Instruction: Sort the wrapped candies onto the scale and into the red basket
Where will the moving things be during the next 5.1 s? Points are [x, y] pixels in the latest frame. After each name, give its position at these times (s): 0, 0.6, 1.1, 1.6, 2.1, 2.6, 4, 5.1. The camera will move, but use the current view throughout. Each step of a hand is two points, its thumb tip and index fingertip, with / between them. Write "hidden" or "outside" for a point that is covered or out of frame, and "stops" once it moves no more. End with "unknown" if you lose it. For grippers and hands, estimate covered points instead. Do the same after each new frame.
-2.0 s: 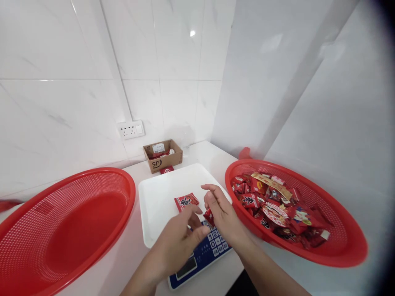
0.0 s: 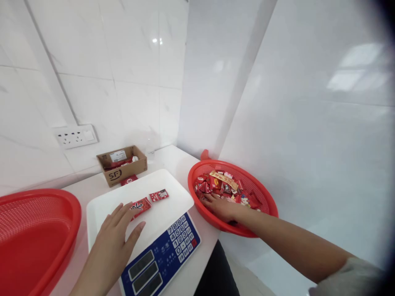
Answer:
shiny red and gold candy: hidden hidden hidden hidden [205, 178] [157, 219] [147, 221] [141, 226]
dark red packet with white label: hidden hidden hidden hidden hidden [183, 197] [174, 197] [174, 197]
left hand: [139, 221]/[139, 210] [141, 221]/[142, 209] [143, 222]/[144, 211] [144, 222]/[146, 212] [144, 224]/[147, 213] [149, 230]/[153, 214] [143, 232]/[150, 227] [145, 221]/[142, 212]
right hand: [215, 213]/[199, 199] [218, 182]/[212, 182] [210, 193]/[204, 188] [202, 206]/[199, 203] [202, 182]/[199, 177] [182, 205]/[169, 190] unknown

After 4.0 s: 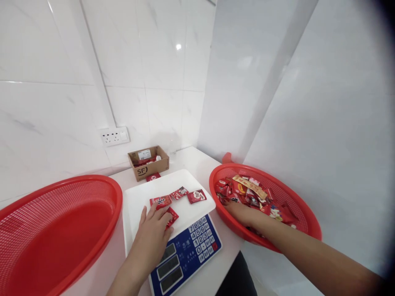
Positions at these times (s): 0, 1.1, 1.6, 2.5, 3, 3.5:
small red and white candy: [179, 193] [179, 193] [179, 193] [179, 193] [179, 193] [169, 189]
shiny red and gold candy: [171, 215] [168, 218] [158, 214] [165, 223] [164, 224] [158, 221]
dark red packet with white label: [197, 196] [197, 196] [197, 196] [197, 196] [190, 198] [183, 199]
red candy with yellow print: hidden hidden hidden [214, 188] [180, 207] [169, 221]
left hand: [167, 225]/[174, 221] [172, 214]/[168, 205] [163, 211]/[164, 205] [164, 213]/[168, 205] [162, 213]/[165, 202] [158, 214]/[162, 201]

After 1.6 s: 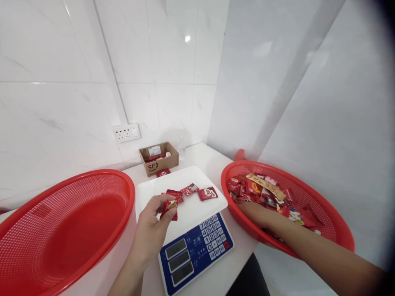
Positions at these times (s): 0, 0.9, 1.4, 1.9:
small red and white candy: [189, 190] [189, 190] [189, 190] [179, 185]
shiny red and gold candy: [169, 209] [176, 218] [175, 219] [169, 216]
dark red packet with white label: [208, 193] [208, 193] [201, 195] [194, 196]
red candy with yellow print: hidden [227, 186] [191, 203] [179, 217]
right hand: [234, 202]/[233, 210] [222, 186]/[215, 181] [189, 205]/[190, 188] [169, 229]/[168, 196]

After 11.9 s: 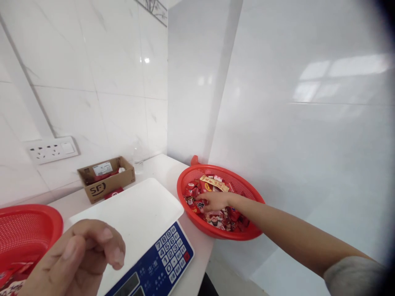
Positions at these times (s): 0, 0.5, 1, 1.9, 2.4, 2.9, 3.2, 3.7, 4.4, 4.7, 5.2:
red snack packet with black characters: [201, 205] hidden hidden [126, 205] [130, 213] [122, 215] [120, 212] [124, 215] [128, 235] [124, 225] [124, 227]
bright orange-red candy with gold logo: hidden hidden [202, 179] [143, 197] [150, 193] [161, 190] [157, 194] [162, 211] [164, 219] [165, 223] [169, 223]
small pink-red and gold candy: hidden hidden hidden hidden hidden [143, 197] [147, 202] [122, 223] stops
right hand: [204, 214]/[196, 200] [201, 221]/[189, 210] [198, 188]/[195, 178] [126, 211]/[128, 200] [135, 199]/[135, 196] [150, 194]/[153, 196] [151, 197]/[153, 201] [141, 212]/[146, 213] [131, 229]/[146, 234] [137, 231]/[152, 238] [136, 230]/[148, 241]

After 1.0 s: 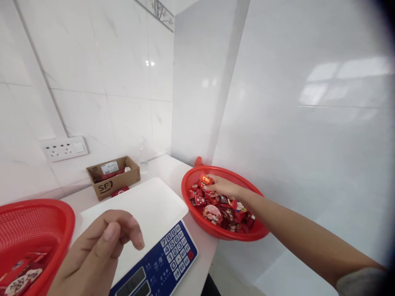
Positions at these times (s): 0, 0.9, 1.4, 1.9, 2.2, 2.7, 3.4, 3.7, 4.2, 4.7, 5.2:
red snack packet with black characters: hidden [136, 200] [139, 208] [132, 209] [131, 207] [134, 210] [139, 227] [136, 219] [136, 220] [144, 223] [145, 219]
bright orange-red candy with gold logo: [206, 180] [152, 194] [158, 190] [167, 189] [164, 192] [170, 207] [172, 214] [173, 218] [177, 218] [178, 219] [176, 216]
small pink-red and gold candy: hidden hidden hidden [151, 194] [154, 200] [133, 216] stops
right hand: [203, 188]/[200, 178] [136, 206]/[137, 197] [145, 195]/[143, 193] [157, 192]/[159, 194] [158, 195]/[159, 199] [151, 207]/[154, 209] [143, 222]/[155, 228] [147, 224]/[161, 232] [147, 223]/[158, 234] [150, 224]/[157, 231] [150, 219]/[158, 227]

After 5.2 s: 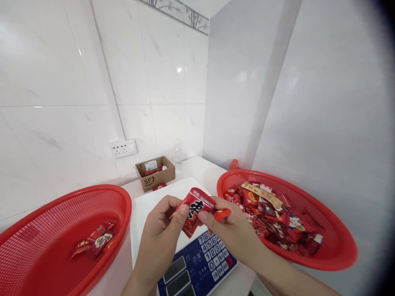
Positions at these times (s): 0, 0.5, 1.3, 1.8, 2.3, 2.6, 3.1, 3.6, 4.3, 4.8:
red snack packet with black characters: [193, 210] [198, 228] [200, 236] [199, 237] [202, 236] [203, 238] [203, 236] [203, 236] [202, 230] [207, 230]
bright orange-red candy with gold logo: [222, 214] [228, 221] [239, 227] [233, 225] [235, 227] [232, 233] [232, 234] [231, 230] [228, 226] [237, 221]
left hand: [188, 202]/[189, 213] [197, 212]/[196, 225] [197, 233]/[192, 212] [193, 226]/[196, 220] [199, 227]/[198, 234] [197, 229]/[197, 239] [197, 234]/[201, 248] [198, 225]/[197, 240] [196, 223]/[197, 230] [202, 223]/[203, 230]
right hand: [197, 211]/[203, 221] [200, 222]/[216, 232] [210, 221]/[221, 234] [207, 223]/[222, 233] [207, 225]/[209, 235] [207, 230]/[201, 236] [208, 231]/[207, 241] [206, 228]/[207, 238] [203, 225]/[200, 234] [208, 215]/[213, 231]

